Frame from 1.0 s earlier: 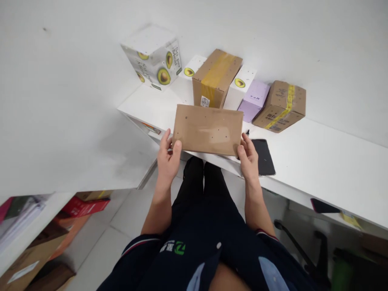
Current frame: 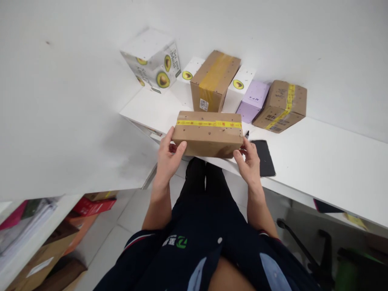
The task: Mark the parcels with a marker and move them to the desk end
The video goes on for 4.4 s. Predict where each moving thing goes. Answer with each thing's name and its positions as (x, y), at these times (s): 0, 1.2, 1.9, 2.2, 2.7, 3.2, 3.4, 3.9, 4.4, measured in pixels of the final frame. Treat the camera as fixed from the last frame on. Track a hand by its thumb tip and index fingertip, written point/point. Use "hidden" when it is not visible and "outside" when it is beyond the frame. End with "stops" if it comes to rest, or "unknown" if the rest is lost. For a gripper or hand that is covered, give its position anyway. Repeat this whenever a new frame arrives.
black marker: (247, 136) (247, 136) (247, 136) (247, 136) (247, 136) (239, 146) (242, 144) (231, 129) (219, 130)
right hand: (235, 151)/(241, 134) (229, 153)/(236, 139) (235, 146)/(239, 135) (236, 144)/(239, 134) (245, 141)/(243, 134) (244, 147)/(240, 144) (249, 145)/(245, 142) (233, 124)/(234, 122) (212, 130)/(213, 129)

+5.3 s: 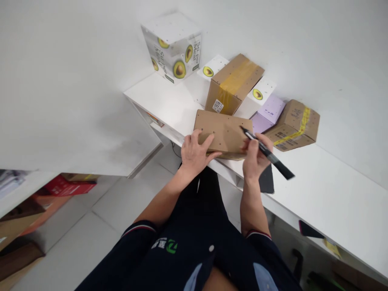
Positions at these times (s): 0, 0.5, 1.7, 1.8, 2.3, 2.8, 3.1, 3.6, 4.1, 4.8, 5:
black marker: (266, 152) (243, 165) (248, 173) stops
black smartphone: (267, 178) (267, 178) (229, 175) (221, 175) (224, 173) (221, 169) (219, 165) (223, 163) (223, 162) (260, 177) (264, 177)
left hand: (220, 152)/(211, 136) (220, 148)/(212, 131) (217, 178)/(225, 166) (206, 174)/(216, 165) (208, 165)/(220, 167) (206, 160)/(214, 161) (203, 157)/(210, 161) (204, 155)/(212, 158) (204, 153)/(212, 158) (218, 174)/(227, 165) (188, 143)/(191, 138)
right hand: (254, 141)/(254, 136) (248, 158)/(242, 156) (228, 178)/(238, 166) (228, 176)/(232, 168) (233, 173)/(236, 168) (229, 170)/(232, 164) (226, 170)/(231, 159) (226, 166)/(234, 156) (224, 167)/(234, 156) (246, 182)/(265, 169) unknown

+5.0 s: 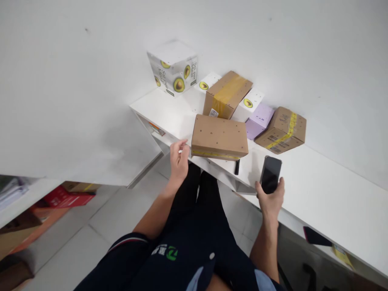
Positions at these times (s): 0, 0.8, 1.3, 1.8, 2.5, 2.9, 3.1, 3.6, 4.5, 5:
brown cardboard box with narrow yellow tape: (219, 137) (213, 143) hidden hidden (193, 79) stops
black smartphone: (256, 173) (271, 176) (271, 177) (271, 175) (271, 174) (274, 179) stops
small white Super Meal avocado box: (206, 86) (206, 86) (206, 86) (206, 86) (206, 86) (212, 83) (214, 83) (213, 84) (215, 96) (204, 146)

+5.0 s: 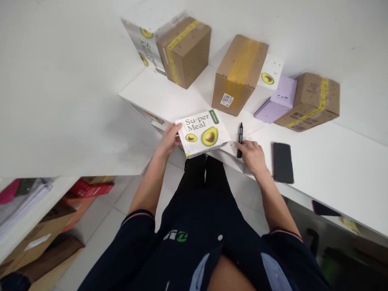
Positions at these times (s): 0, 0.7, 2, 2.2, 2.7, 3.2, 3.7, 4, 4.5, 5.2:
black marker: (240, 140) (240, 140) (240, 140) (240, 140) (240, 140) (240, 140) (240, 140) (240, 140) (255, 139) (316, 137)
small white Super Meal avocado box: (202, 133) (216, 133) (225, 134) (224, 128) (231, 122) (231, 117) stops
left hand: (183, 123)/(181, 125) (203, 159)/(195, 144) (203, 143)/(200, 135) (209, 136)/(207, 122) (234, 131)/(234, 125) (231, 132)/(223, 125) (239, 131)/(242, 125) (239, 131)/(243, 125) (238, 131)/(244, 124) (235, 131)/(241, 125)
right hand: (243, 150)/(237, 144) (242, 154)/(240, 144) (252, 143)/(252, 131) (248, 142)/(243, 134) (252, 143)/(256, 131) (250, 131)/(249, 123) (251, 134)/(250, 123) (249, 135)/(250, 122) (263, 140)/(257, 132) (283, 124)/(286, 114)

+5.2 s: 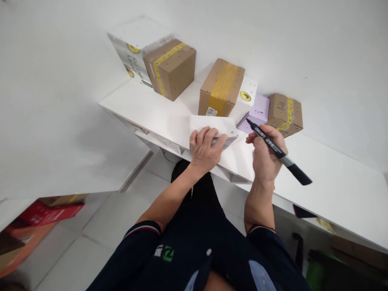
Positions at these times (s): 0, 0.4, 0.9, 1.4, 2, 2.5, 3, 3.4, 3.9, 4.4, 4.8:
black marker: (278, 151) (273, 140) (262, 135) (281, 138) (237, 149) (241, 147) stops
black smartphone: (266, 170) (266, 170) (266, 170) (266, 170) (266, 170) (262, 165) (222, 171) (224, 178) (224, 174) (222, 170) (220, 170)
small white Super Meal avocado box: (213, 130) (213, 129) (212, 130) (213, 129) (215, 121) (213, 124) stops
left hand: (219, 142)/(225, 136) (221, 142)/(225, 137) (221, 141)/(223, 138) (220, 142)/(222, 138) (220, 131)/(221, 124) (218, 175)/(226, 171) (212, 181)/(221, 168) (207, 175)/(216, 166) (207, 170)/(217, 165) (203, 167)/(211, 162) (201, 167)/(210, 161)
right hand: (259, 137)/(260, 128) (247, 131)/(240, 134) (237, 129)/(236, 135) (256, 128)/(249, 132) (243, 146)/(240, 137) (253, 171)/(271, 163) (219, 177)/(231, 163) (235, 177)/(238, 171) (232, 174)/(237, 167) (227, 173)/(235, 166) (226, 173)/(234, 165)

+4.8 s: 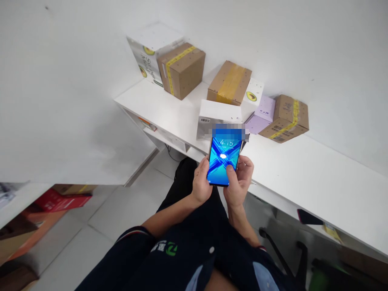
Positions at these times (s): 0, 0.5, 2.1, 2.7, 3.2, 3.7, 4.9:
black smartphone: (225, 156) (227, 155) (271, 166) stops
small white Super Meal avocado box: (219, 117) (219, 117) (217, 122) (146, 91) (129, 69) (132, 71) (132, 71)
brown BOPP box with wide yellow tape: (230, 83) (230, 83) (230, 83) (230, 83) (230, 83) (236, 83) (215, 121)
left hand: (206, 158)/(215, 155) (206, 157)/(216, 154) (203, 140)/(197, 122) (146, 106)/(127, 82) (144, 77)/(104, 57) (240, 114)/(227, 90) (170, 132)/(176, 124)
right hand: (230, 166)/(238, 159) (229, 166)/(239, 158) (263, 171)/(279, 168) (271, 171)/(284, 170) (273, 174)/(284, 173) (269, 174)/(280, 170) (239, 145)/(243, 135)

